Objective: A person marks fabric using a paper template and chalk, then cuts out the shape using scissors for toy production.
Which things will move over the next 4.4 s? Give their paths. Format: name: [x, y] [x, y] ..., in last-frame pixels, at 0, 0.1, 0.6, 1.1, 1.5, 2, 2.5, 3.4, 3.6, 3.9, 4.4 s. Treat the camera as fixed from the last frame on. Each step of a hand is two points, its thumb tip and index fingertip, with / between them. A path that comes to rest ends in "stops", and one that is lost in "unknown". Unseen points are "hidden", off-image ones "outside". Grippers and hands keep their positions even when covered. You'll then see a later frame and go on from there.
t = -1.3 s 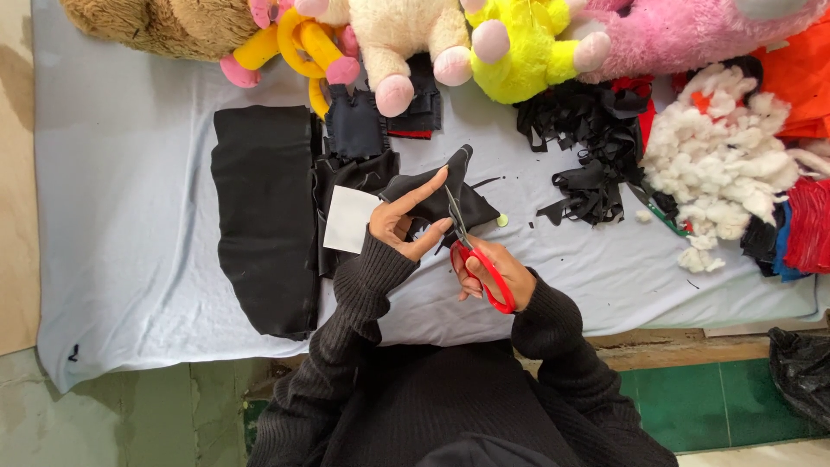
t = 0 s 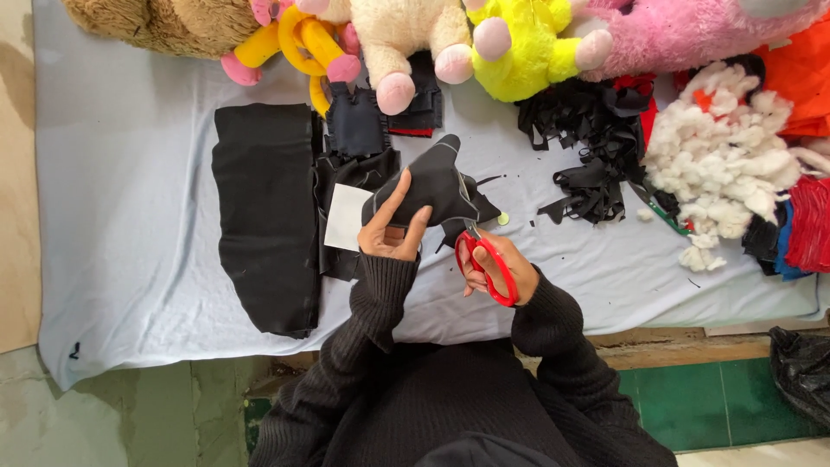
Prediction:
left hand: [427, 204]/[404, 172] [420, 204]/[404, 177] [426, 208]/[397, 185] [431, 243]/[419, 220] [427, 244]/[416, 219] [422, 180]/[399, 124] [443, 203]/[440, 169] [445, 199]/[437, 154] [447, 199]/[439, 155] [454, 207]/[445, 161] [451, 213]/[451, 185]
right hand: [480, 246]/[465, 263] [480, 246]/[464, 263] [483, 239]/[466, 258] [487, 233]/[468, 254] [487, 236]/[469, 256] [482, 252]/[471, 266] [483, 247]/[470, 264] [483, 247]/[472, 264] [481, 246]/[470, 263] [480, 264]/[460, 256] [481, 249]/[464, 255]

